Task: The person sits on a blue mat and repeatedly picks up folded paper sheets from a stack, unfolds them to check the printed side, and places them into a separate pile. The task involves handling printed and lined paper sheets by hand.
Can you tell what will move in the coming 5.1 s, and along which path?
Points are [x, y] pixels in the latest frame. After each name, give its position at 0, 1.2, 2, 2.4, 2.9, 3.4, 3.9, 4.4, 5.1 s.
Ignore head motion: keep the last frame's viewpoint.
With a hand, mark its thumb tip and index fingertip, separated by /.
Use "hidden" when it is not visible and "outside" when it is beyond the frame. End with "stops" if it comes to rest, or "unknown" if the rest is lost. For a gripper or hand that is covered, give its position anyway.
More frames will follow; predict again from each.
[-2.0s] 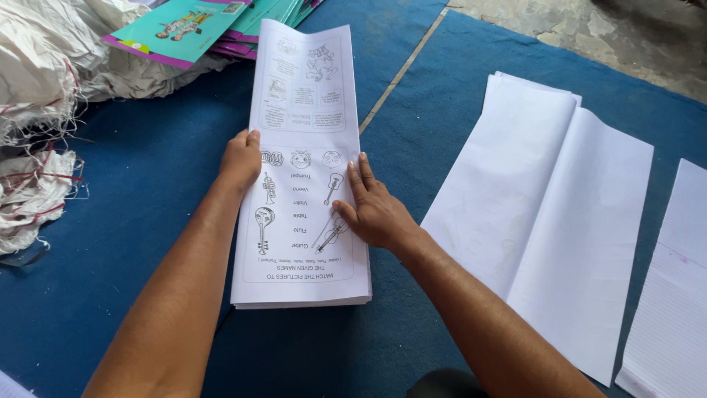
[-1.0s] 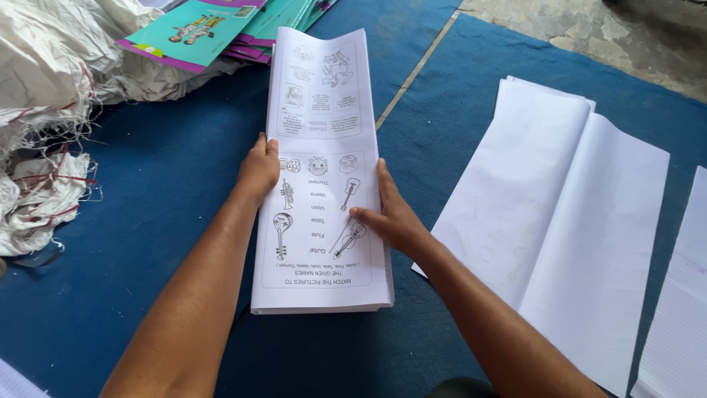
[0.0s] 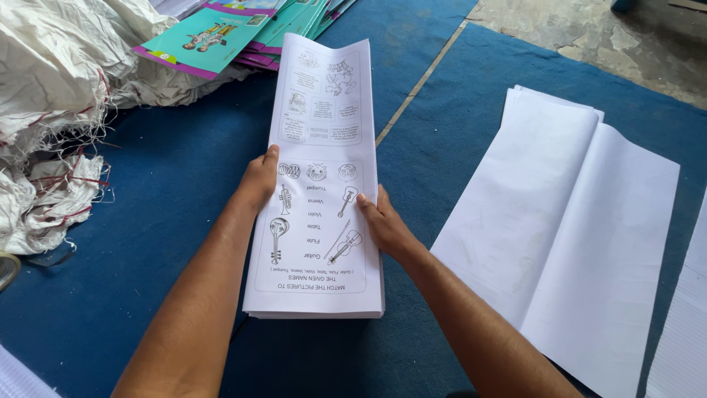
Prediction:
left hand: [275, 147]/[284, 160] [285, 145]/[284, 163] [283, 150]/[279, 167] [285, 132]/[247, 140] [381, 140]/[368, 116] [533, 246]/[519, 223] [572, 334]/[555, 320] [588, 357]/[570, 335] [591, 352]/[581, 340]
right hand: [362, 196]/[372, 186] [362, 195]/[378, 187] [359, 194]/[369, 187] [377, 188]/[397, 190] [452, 206]/[448, 211] [548, 255]/[529, 267] [631, 383]/[645, 367] outside/[638, 385] [610, 397]/[634, 384]

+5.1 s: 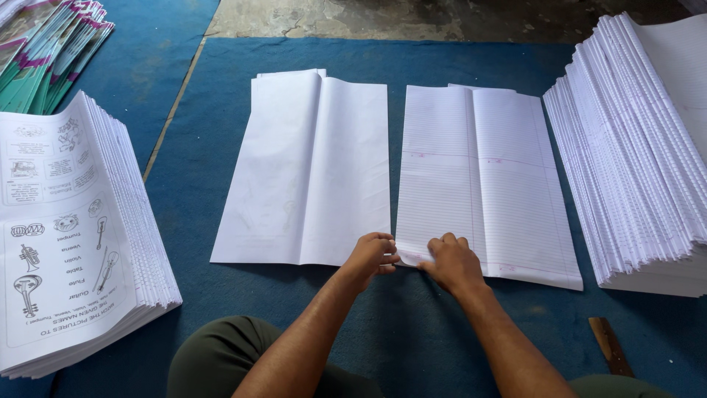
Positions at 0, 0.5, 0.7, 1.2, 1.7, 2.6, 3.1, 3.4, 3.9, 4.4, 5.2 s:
folded lined paper sheet: [679, 88] [679, 88] [679, 88] [679, 88] [679, 88] [679, 88] [679, 88] [679, 88] outside outside [699, 142]
left hand: [389, 245]/[390, 240] [389, 248]/[387, 242] [385, 246]/[385, 241] [383, 241]/[384, 239] [391, 241]/[391, 239] [402, 236]/[401, 244] [402, 239]/[400, 250] stops
right hand: [416, 267]/[430, 250] [404, 265]/[408, 260] [404, 265]/[408, 259] [404, 253]/[412, 254] [415, 244]/[418, 242] [440, 230]/[444, 232] [574, 180]/[583, 179] [665, 173]/[696, 159] [694, 179]/[690, 194] [649, 184]/[674, 187] [653, 172]/[673, 175]

